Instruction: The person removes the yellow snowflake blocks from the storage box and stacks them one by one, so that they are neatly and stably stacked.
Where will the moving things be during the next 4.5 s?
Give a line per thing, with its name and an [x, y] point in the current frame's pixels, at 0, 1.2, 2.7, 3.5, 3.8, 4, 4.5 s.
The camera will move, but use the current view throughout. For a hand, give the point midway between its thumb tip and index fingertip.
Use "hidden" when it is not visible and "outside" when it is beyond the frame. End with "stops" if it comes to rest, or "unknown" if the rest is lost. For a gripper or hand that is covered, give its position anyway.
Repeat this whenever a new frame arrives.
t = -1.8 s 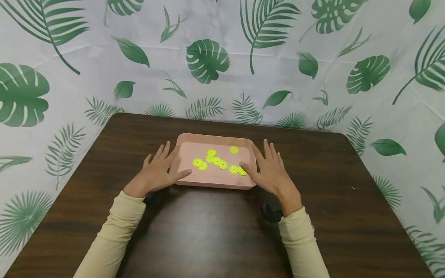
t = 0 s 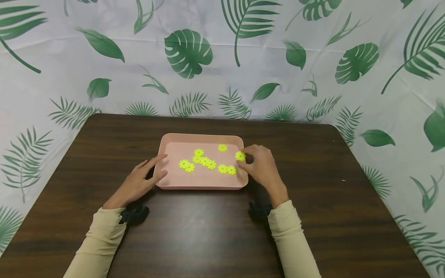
yellow snowflake block: [241, 156] [273, 163] [272, 166] [272, 166] [272, 166] hidden hidden
yellow snowflake block: [211, 164] [211, 164] [210, 164] [276, 159] [275, 163] stops
right hand: [241, 158] [268, 158] [210, 165] [277, 158] [278, 164] stops

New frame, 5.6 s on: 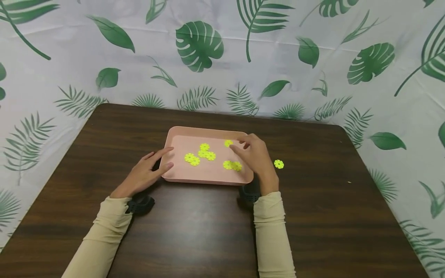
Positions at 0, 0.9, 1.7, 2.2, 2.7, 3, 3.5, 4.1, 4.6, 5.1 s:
yellow snowflake block: [211, 156] [209, 155] [214, 150] [268, 151] [281, 162] [280, 162] stops
right hand: [235, 145] [209, 157] [216, 154] [270, 153] [284, 163] [282, 163] [282, 164] [281, 163] [272, 152] [231, 145]

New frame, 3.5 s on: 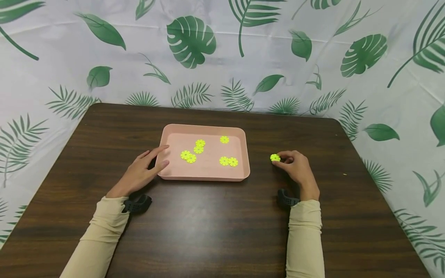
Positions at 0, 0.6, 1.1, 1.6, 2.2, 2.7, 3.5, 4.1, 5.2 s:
yellow snowflake block: [225, 140] [225, 140] [225, 140] [225, 140] [225, 140] [219, 143] [217, 144] [217, 145] [260, 139]
right hand: [278, 159] [277, 157] [267, 147] [226, 141] [218, 145] [220, 147] [218, 146] [217, 148] [261, 139]

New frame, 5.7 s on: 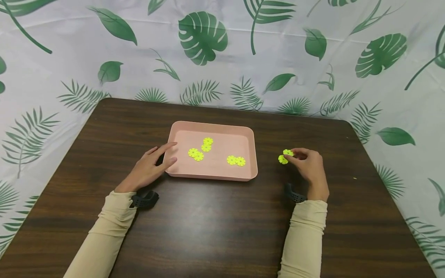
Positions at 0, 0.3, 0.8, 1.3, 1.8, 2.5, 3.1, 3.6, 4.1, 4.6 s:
right hand: [290, 153] [289, 158] [287, 158] [287, 158] [287, 159] [287, 157] [264, 137] [201, 146] [194, 153] [193, 153]

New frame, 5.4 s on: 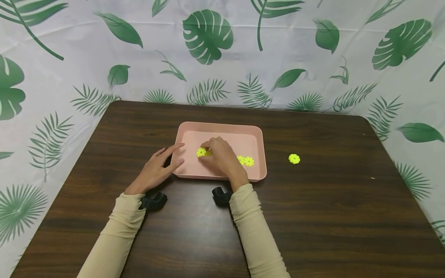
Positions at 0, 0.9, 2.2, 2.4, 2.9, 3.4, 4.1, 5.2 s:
yellow snowflake block: [202, 152] [271, 142] [294, 157] stops
right hand: [202, 153] [272, 144] [297, 157] [296, 157] [297, 151] [254, 139] [214, 144] [214, 145]

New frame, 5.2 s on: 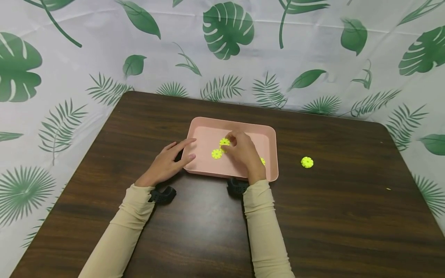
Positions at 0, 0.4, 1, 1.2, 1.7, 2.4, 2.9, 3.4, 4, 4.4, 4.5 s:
yellow snowflake block: [225, 142] [223, 141] [231, 136] [247, 135] [309, 148] [310, 160] stops
right hand: [226, 143] [224, 142] [232, 139] [248, 136] [310, 148] [312, 160] [311, 161] [313, 151] [254, 133] [225, 147] [225, 147]

